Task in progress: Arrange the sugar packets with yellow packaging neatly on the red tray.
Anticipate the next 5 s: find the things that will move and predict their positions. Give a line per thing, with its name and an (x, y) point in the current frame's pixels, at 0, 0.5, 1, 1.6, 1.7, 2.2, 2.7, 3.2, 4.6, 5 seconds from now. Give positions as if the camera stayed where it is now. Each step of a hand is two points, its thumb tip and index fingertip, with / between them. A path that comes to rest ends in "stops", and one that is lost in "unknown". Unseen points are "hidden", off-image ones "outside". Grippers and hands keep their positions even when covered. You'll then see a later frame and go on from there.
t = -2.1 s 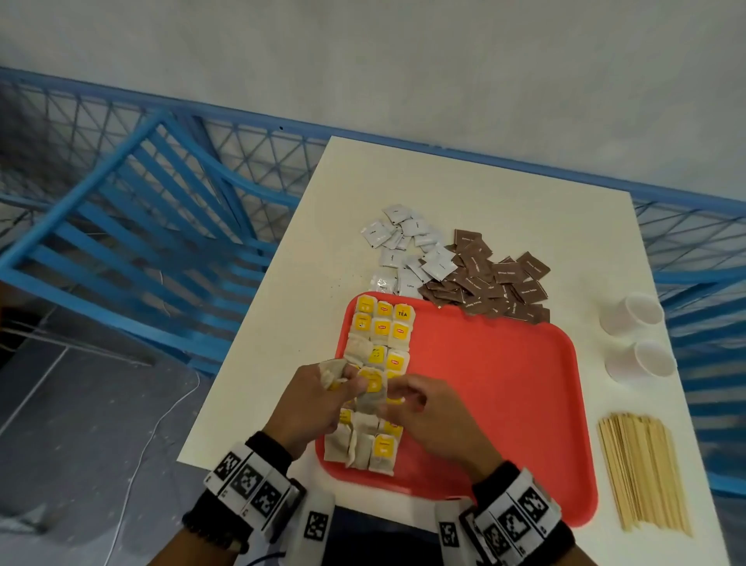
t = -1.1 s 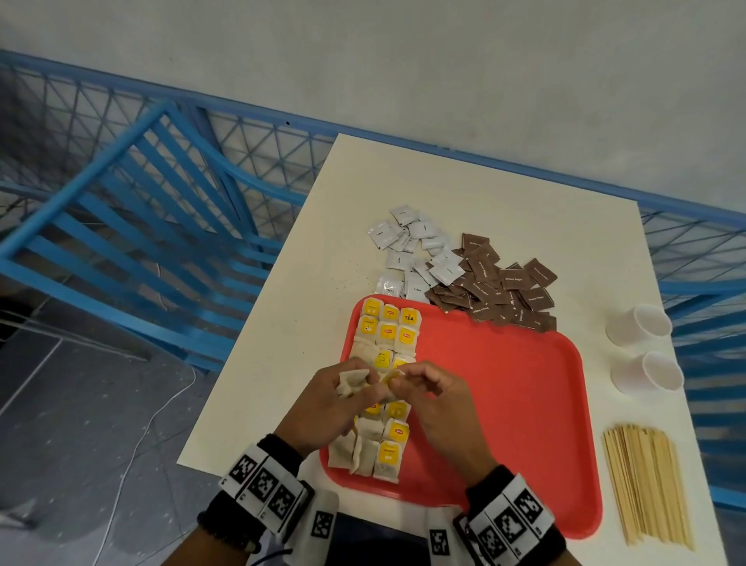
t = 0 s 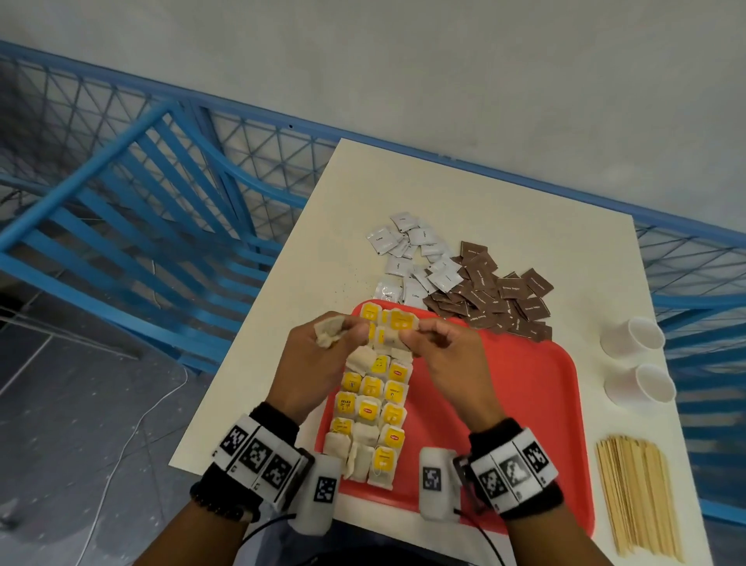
bunch of yellow-tagged tea bags: (330, 330) (293, 371) (326, 363) hidden hidden hidden (347, 347) (374, 376) (362, 344) (354, 341)
yellow-tagged tea bag: (397, 328) (379, 356) stops
left hand: (362, 326)/(365, 332) (321, 367)/(325, 380) (343, 361)/(340, 372) (348, 363)/(353, 355) (346, 363)/(350, 356) (347, 370)/(353, 358) (357, 351)/(363, 346) (404, 388)/(407, 391) (404, 342)/(400, 352) (395, 339)/(394, 349)
right hand: (403, 335)/(403, 335) (378, 364)/(389, 364) (388, 350)/(384, 349) (384, 349)/(381, 342) (386, 348)/(383, 347) (401, 366)/(400, 378) (397, 369)/(383, 370) (380, 355)/(381, 349) (415, 356)/(417, 339) (413, 357)/(409, 358)

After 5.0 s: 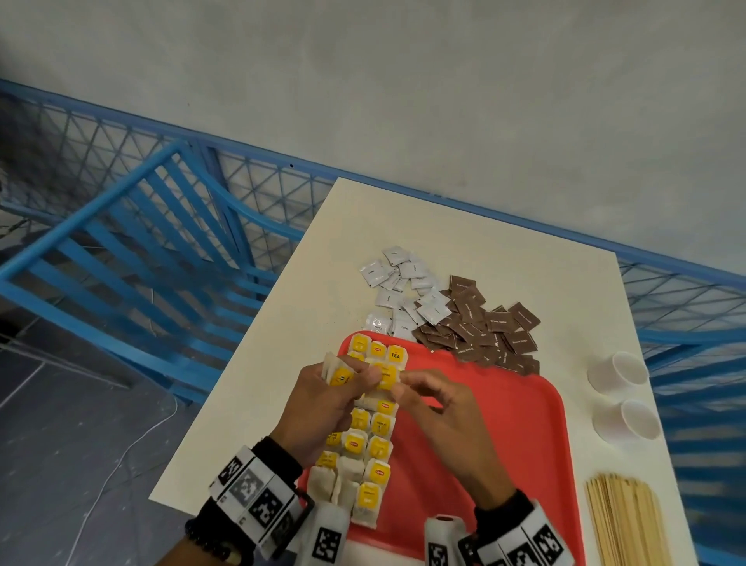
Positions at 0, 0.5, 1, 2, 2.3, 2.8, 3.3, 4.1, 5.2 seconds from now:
bunch of yellow-tagged tea bags: (337, 372) (310, 397) (318, 412) (354, 403) (337, 384) (345, 382) (340, 375) (330, 371) (264, 428)
yellow-tagged tea bag: (386, 378) (395, 392) (385, 389) hidden hidden hidden hidden hidden hidden
yellow-tagged tea bag: hidden hidden hidden (404, 412) (389, 383) (403, 381) (392, 379) (395, 362) (341, 406)
left hand: (377, 370)/(375, 381) (346, 392)/(348, 404) (301, 360)/(357, 397) (394, 393)/(398, 383) (369, 368)/(367, 385) (397, 389)/(378, 371) (391, 363)/(393, 365) (370, 340)/(378, 367) (286, 385)/(290, 395)
right hand: (393, 389)/(391, 390) (398, 397)/(402, 405) (383, 377)/(400, 383) (394, 381)/(390, 384) (390, 402)/(398, 366) (418, 378)/(415, 366) (412, 373)/(407, 370) (404, 362)/(402, 370) (346, 413)/(361, 417)

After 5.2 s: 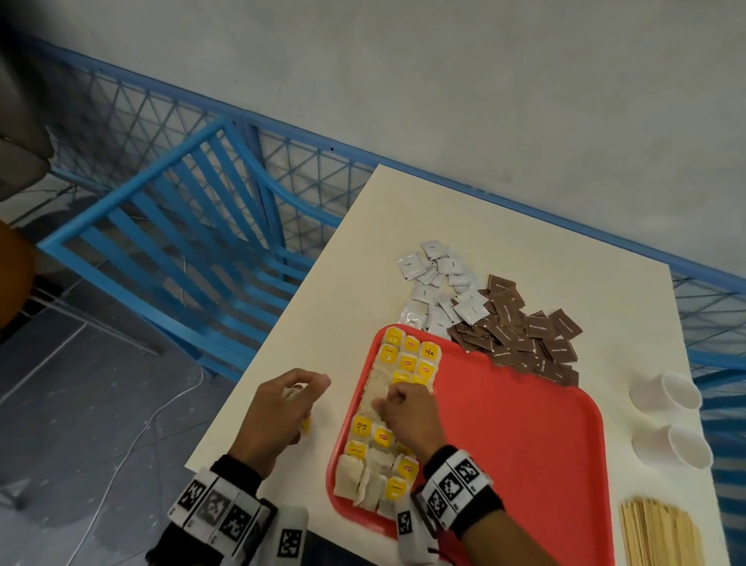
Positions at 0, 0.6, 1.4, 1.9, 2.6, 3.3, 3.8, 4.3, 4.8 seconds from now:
bunch of yellow-tagged tea bags: (302, 414) (325, 403) hidden hidden (333, 395) (341, 410) (388, 425) hidden hidden
yellow-tagged tea bag: hidden hidden (431, 402) (416, 378) (399, 397) hidden hidden hidden hidden
yellow-tagged tea bag: hidden hidden hidden hidden hidden hidden (413, 419) (439, 409) (452, 388)
yellow-tagged tea bag: hidden hidden hidden hidden hidden hidden (422, 472) (429, 514) (429, 514)
left hand: (325, 374)/(329, 384) (331, 363)/(351, 369) (454, 422)/(446, 387) (417, 379)/(413, 376) (362, 385)/(363, 398) (325, 352)/(376, 384) (396, 381)/(425, 403) (440, 404)/(437, 408) (468, 418)/(453, 382)
right hand: (378, 405)/(394, 412) (365, 393)/(376, 381) (448, 388)/(442, 393) (448, 392)/(424, 380) (401, 406)/(411, 414) (384, 383)/(399, 386) (429, 405)/(429, 413) (459, 385)/(458, 384) (459, 379)/(451, 388)

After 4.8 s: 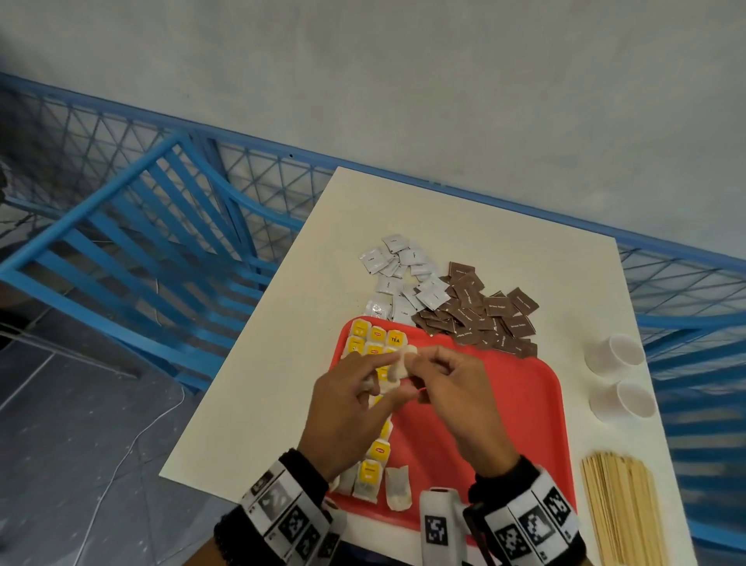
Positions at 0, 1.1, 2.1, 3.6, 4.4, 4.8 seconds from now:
yellow-tagged tea bag: (402, 363) (388, 389) hidden hidden (382, 397) (382, 397)
yellow-tagged tea bag: hidden hidden (353, 392) (330, 411) stops
yellow-tagged tea bag: (397, 488) (397, 488) (397, 488) (397, 488) (397, 488) (410, 473)
left hand: (415, 387)/(403, 357) (330, 398)/(343, 371) (341, 384)/(375, 361) (304, 425)/(307, 432) (330, 420)/(335, 408) (355, 454)/(365, 443)
right hand: (410, 355)/(403, 364) (390, 395)/(402, 402) (367, 396)/(354, 385) (343, 404)/(341, 416) (400, 487)/(402, 468) (410, 476)/(426, 474)

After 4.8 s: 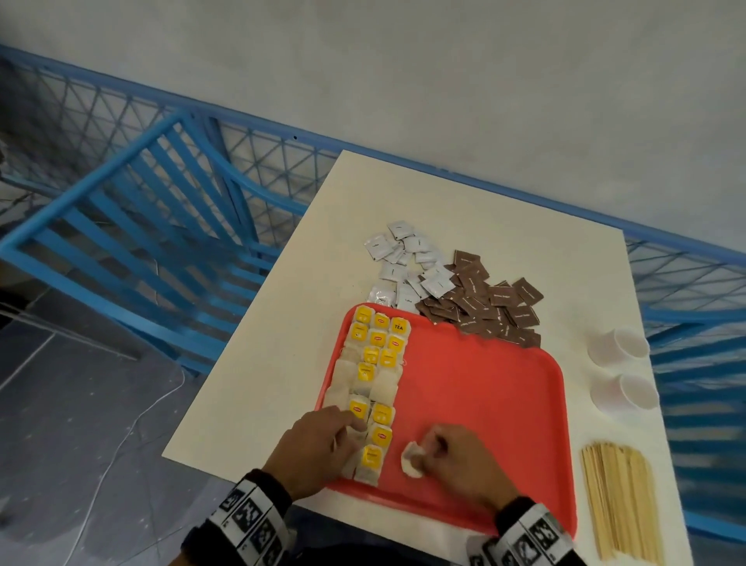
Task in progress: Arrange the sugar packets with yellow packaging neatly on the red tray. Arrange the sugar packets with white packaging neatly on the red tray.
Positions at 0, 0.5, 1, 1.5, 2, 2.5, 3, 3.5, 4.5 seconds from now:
yellow-tagged tea bag: (413, 459) (400, 416) (390, 379) (394, 358) (375, 385) (364, 397) (361, 400) stops
left hand: (358, 440)/(368, 428) (401, 404)/(399, 404) (382, 364)/(384, 370) (375, 353)/(378, 368) (333, 390)/(331, 397) (340, 403)/(343, 406) (346, 419)/(346, 415) (346, 403)/(341, 403) (347, 406)/(350, 406)
right hand: (412, 461)/(428, 460) (408, 406)/(402, 413) (381, 383)/(380, 396) (396, 359)/(392, 357) (372, 387)/(379, 385) (360, 406)/(367, 389) (367, 396)/(370, 395) (364, 394)/(365, 401) (378, 392)/(367, 402)

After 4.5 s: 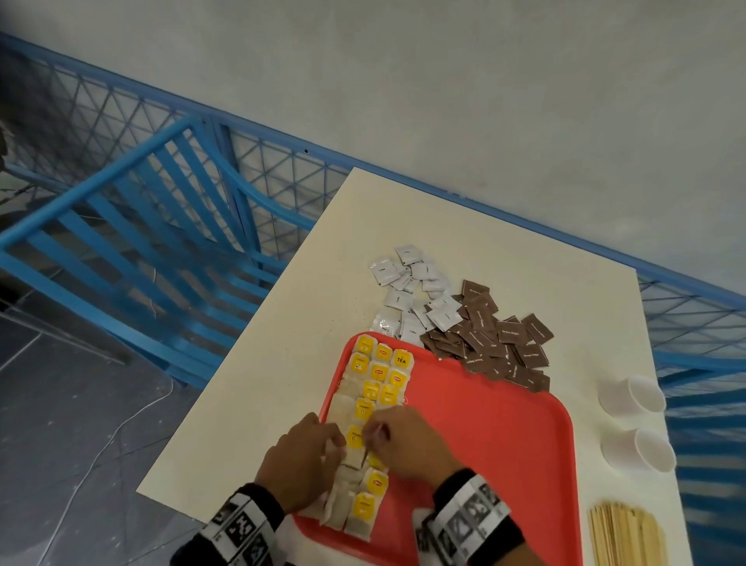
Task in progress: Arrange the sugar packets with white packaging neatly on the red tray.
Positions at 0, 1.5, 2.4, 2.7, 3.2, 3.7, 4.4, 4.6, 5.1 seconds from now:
bunch of white sugar packets: (390, 323) (366, 298) (336, 328) (339, 329) (383, 414) (391, 457) (378, 470) stops
few white sugar packets: (420, 267) (420, 267) (413, 270) (437, 268) (413, 433) (453, 462) hidden hidden hidden
white sugar packet: hidden hidden hidden hidden hidden hidden (444, 441) (428, 492) (420, 454)
left hand: (342, 447)/(346, 447) (365, 277)/(390, 283) (345, 308)/(352, 312) (350, 305)/(358, 307) (413, 369)/(412, 383) (404, 420)/(407, 426) (407, 472)/(418, 429) (424, 475)/(406, 477) (413, 455)/(396, 466)
right hand: (377, 434)/(365, 444) (365, 293)/(378, 294) (410, 270)/(423, 270) (437, 255)/(444, 255) (398, 396)/(403, 390) (449, 413)/(451, 415) (461, 412)/(455, 415) (426, 453)/(425, 452) (431, 444)/(429, 454)

